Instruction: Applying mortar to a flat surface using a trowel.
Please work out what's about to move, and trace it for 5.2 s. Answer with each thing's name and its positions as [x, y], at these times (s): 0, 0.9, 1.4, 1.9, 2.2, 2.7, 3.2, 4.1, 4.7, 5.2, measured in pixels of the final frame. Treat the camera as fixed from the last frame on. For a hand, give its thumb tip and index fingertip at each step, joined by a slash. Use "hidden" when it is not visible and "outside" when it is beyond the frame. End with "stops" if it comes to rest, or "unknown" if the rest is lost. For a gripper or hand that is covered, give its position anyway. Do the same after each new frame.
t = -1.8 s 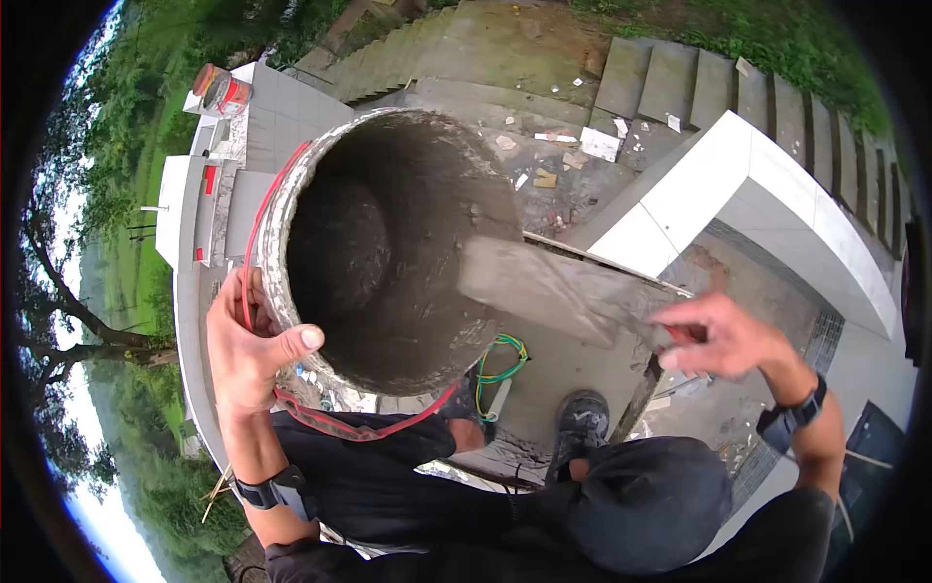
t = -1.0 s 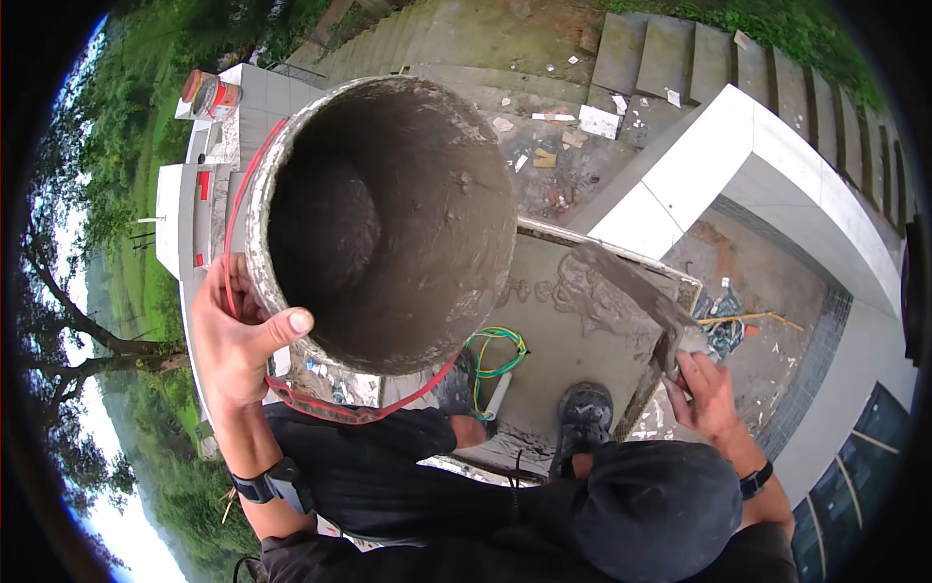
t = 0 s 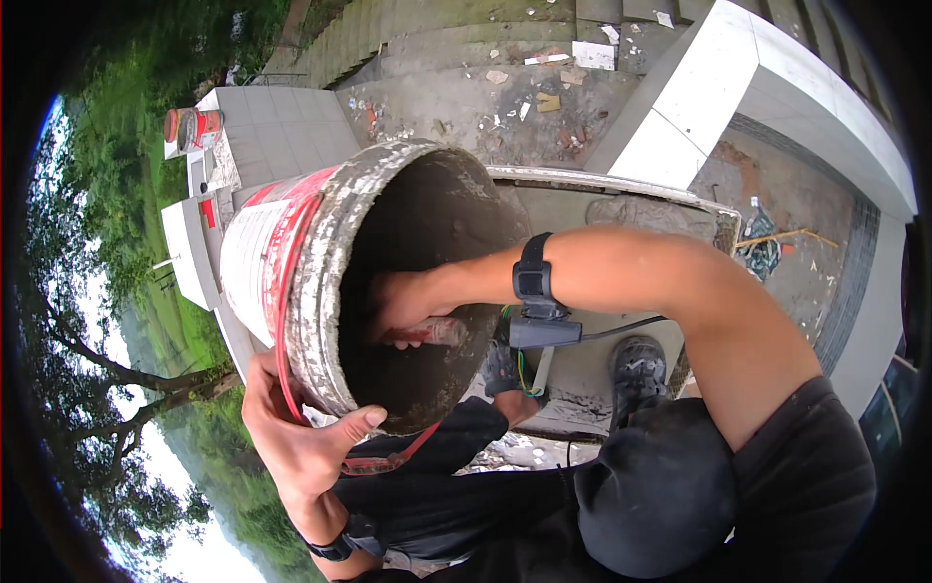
white and red mortar bucket: [364, 289] [360, 282] [368, 265] [374, 275] [360, 281] [397, 287] [339, 258] [315, 308] [348, 399] [400, 348]
flat steel trowel with red handle: [415, 332] [656, 254] [680, 261] [529, 167] [476, 185] [464, 347] [619, 260] [725, 237] hidden hidden
left hand: [385, 410]/[303, 361] [293, 405]/[251, 336] [284, 397]/[243, 324] [353, 393]/[282, 334] [364, 381]/[284, 326] [342, 387]/[280, 346] [259, 385]/[229, 315] [286, 334]/[290, 334] [343, 443]/[348, 444] [404, 442]/[404, 445]
right hand: [371, 343]/[386, 343] [734, 335]/[720, 299] [720, 335]/[720, 311] [650, 247]/[633, 206] [527, 218]/[537, 193] [491, 340]/[531, 350] [705, 354]/[692, 308] [763, 309]/[769, 292] [775, 298]/[782, 275] [751, 287]/[758, 266]

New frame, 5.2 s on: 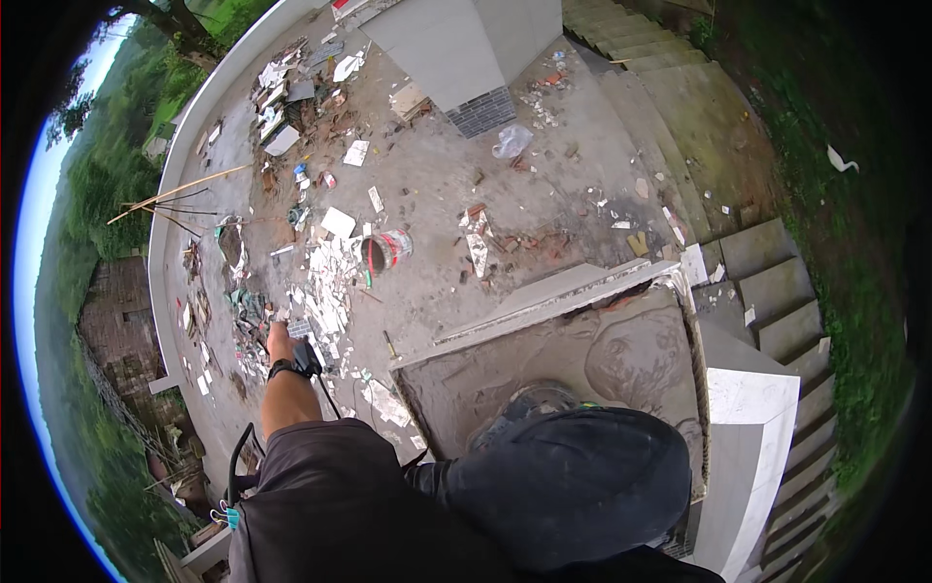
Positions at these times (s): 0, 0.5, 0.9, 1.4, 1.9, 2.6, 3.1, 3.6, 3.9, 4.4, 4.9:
white and red mortar bucket: [386, 252] [422, 191] stops
flat steel trowel with red handle: hidden [680, 478] [661, 468] [651, 498] [644, 492] [654, 443] [611, 397] [637, 374] [649, 356] [642, 363] [628, 378]
left hand: [290, 325]/[284, 324] [293, 342]/[296, 344] [445, 133]/[416, 92] [728, 376]/[772, 329] [701, 337]/[746, 295] [728, 363]/[762, 312] [739, 343]/[773, 296] [746, 346]/[778, 299] [746, 349]/[778, 300] [747, 350]/[777, 305] [748, 360]/[782, 312]
right hand: [667, 529]/[682, 523] [658, 509]/[672, 503] [632, 514]/[645, 510] [614, 514]/[625, 513] [607, 523]/[616, 525] [642, 492]/[647, 484] [629, 431]/[631, 421] [655, 406]/[658, 399] [663, 396]/[665, 391] [652, 405]/[651, 397] [638, 421]/[637, 414]

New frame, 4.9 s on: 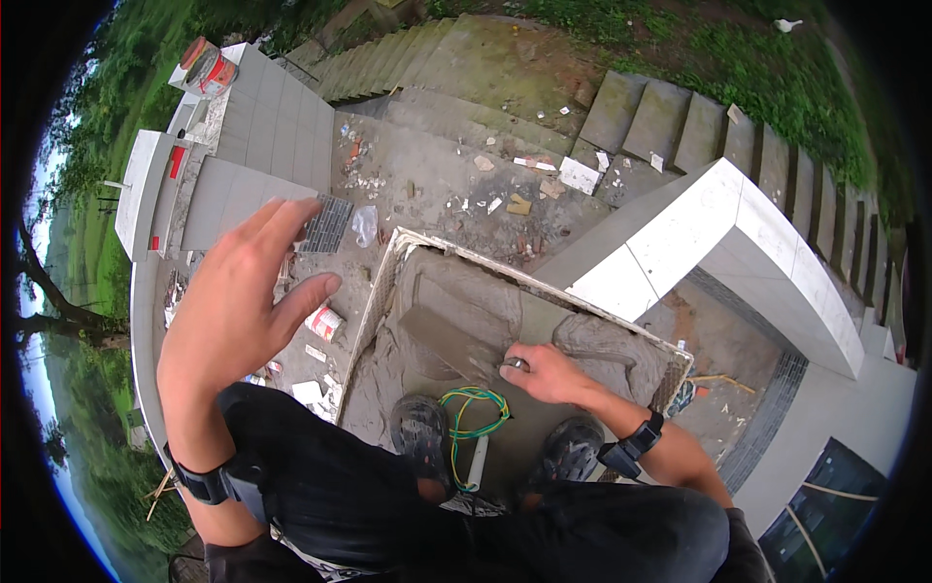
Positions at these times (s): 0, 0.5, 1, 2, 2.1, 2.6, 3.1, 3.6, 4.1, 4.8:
flat steel trowel with red handle: [459, 347] [455, 328] [456, 296] [465, 304] [471, 311] [464, 316] [532, 335] [539, 357] [533, 283] [473, 269]
left hand: [328, 284]/[315, 217] [346, 257]/[332, 197] [347, 251]/[341, 195] [352, 259]/[340, 196] [353, 260]/[341, 197] [349, 267]/[339, 199] [352, 277]/[337, 203] [374, 248]/[360, 182] [309, 236]/[307, 211] [296, 259]/[276, 208]
right hand: [505, 371]/[510, 364] [501, 351]/[507, 342] [500, 331]/[508, 328] [510, 327]/[516, 320] [516, 338]/[523, 329] [508, 350]/[515, 347] [568, 377]/[573, 375] [589, 380]/[598, 367] [578, 325]/[574, 312] [471, 283]/[462, 275]

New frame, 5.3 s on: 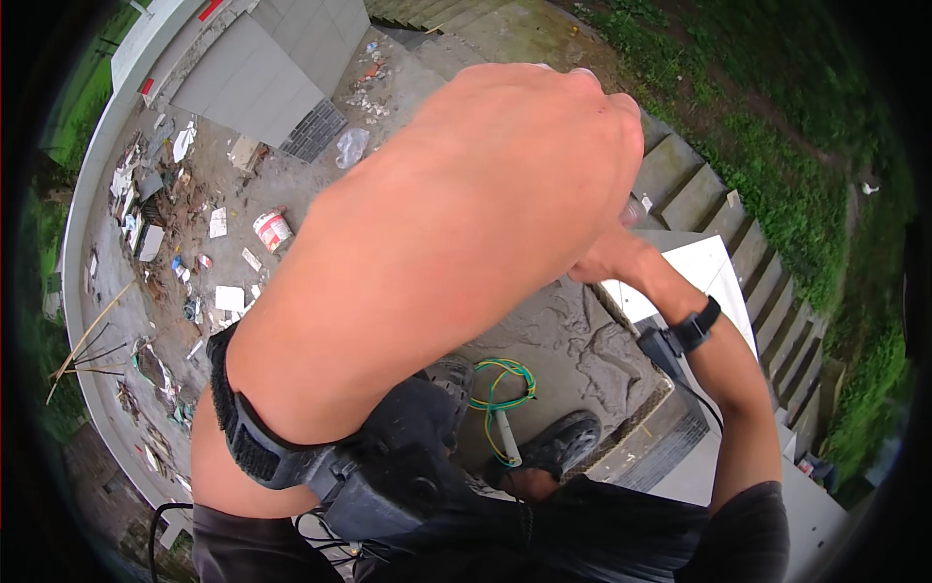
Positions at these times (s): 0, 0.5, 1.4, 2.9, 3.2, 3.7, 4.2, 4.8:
flat steel trowel with red handle: [568, 282] [586, 315] [517, 295] [657, 361] [666, 417] [707, 405] [624, 421] [598, 420]
left hand: [570, 198]/[584, 140] [595, 194]/[608, 146] [587, 196]/[604, 122] [564, 180]/[591, 112] [576, 195]/[607, 132] [668, 273]/[695, 219] [636, 259]/[668, 203] [638, 270]/[670, 204]
right hand: [554, 260]/[551, 242] [616, 346]/[629, 332] [559, 320]/[571, 301] [683, 413]/[686, 402] [675, 465]/[672, 469] [696, 427]/[686, 428] [595, 408]/[578, 411] [575, 400]/[564, 407]

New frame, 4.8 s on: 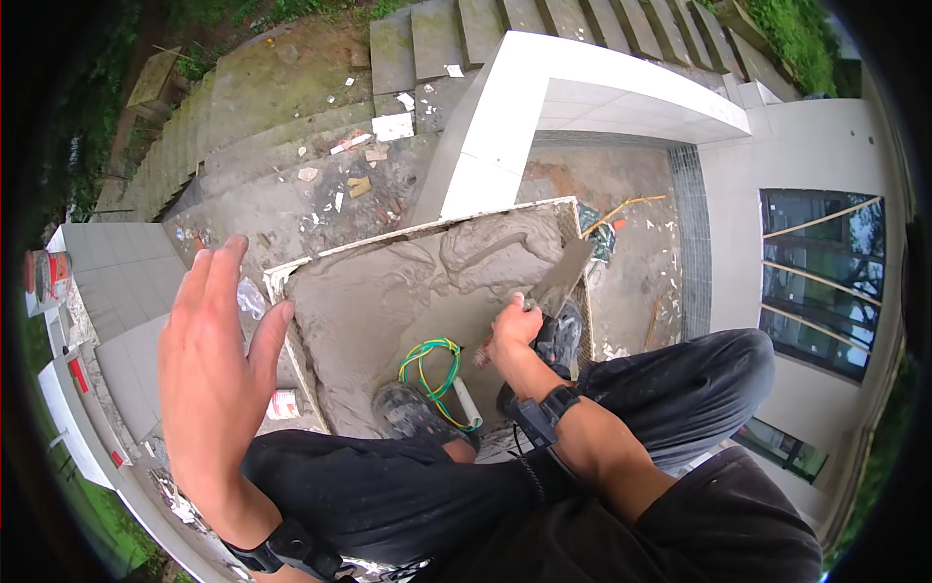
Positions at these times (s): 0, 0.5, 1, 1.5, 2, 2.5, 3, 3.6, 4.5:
flat steel trowel with red handle: [555, 284] [512, 278] [555, 291] [550, 272] [518, 272] [501, 275] [442, 279] [380, 293] [365, 269]
left hand: [273, 312]/[236, 247] [276, 314]/[237, 242] [285, 307]/[248, 237] [279, 308]/[242, 238] [280, 312]/[242, 239] [286, 311]/[248, 236] [267, 300]/[222, 235] [241, 305]/[196, 250] [219, 311]/[169, 265]
right hand: [518, 294]/[519, 306] [486, 317]/[490, 330] [512, 313]/[511, 330] [518, 291]/[518, 301] [498, 308]/[503, 321] [487, 325]/[500, 337] [464, 337]/[478, 338] [416, 334]/[424, 317] [422, 293]/[431, 272]

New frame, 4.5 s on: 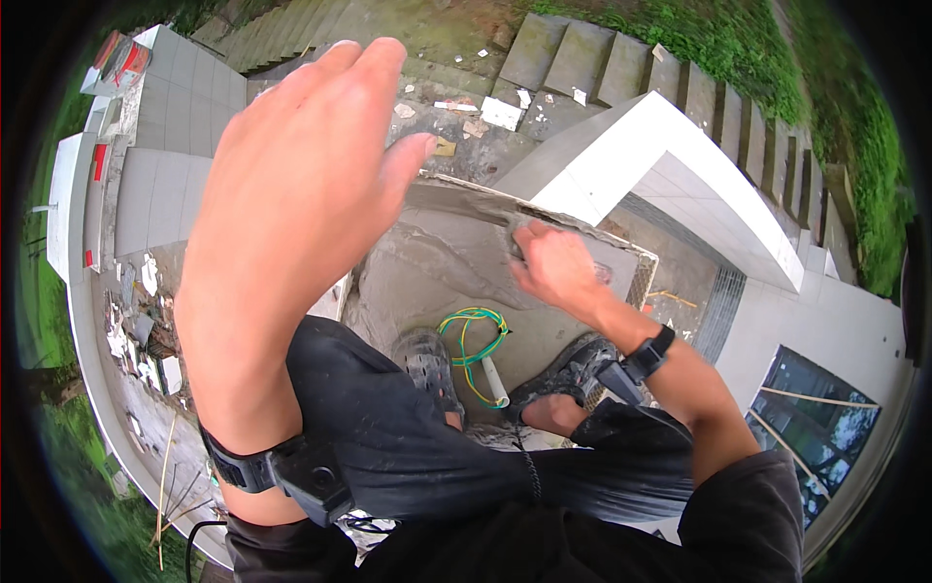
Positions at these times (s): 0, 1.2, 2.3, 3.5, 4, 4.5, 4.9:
flat steel trowel with red handle: [473, 213] [460, 277] [493, 270] [550, 304] [436, 294] [534, 275] [543, 248]
left hand: [406, 140]/[386, 60] [393, 134]/[358, 72] [373, 127]/[339, 96] unknown
right hand: [514, 263]/[529, 250] [468, 304]/[497, 319] [521, 300]/[542, 317] [595, 332]/[616, 334] [454, 323]/[483, 334] [580, 309]/[598, 316] [583, 272]/[599, 287]

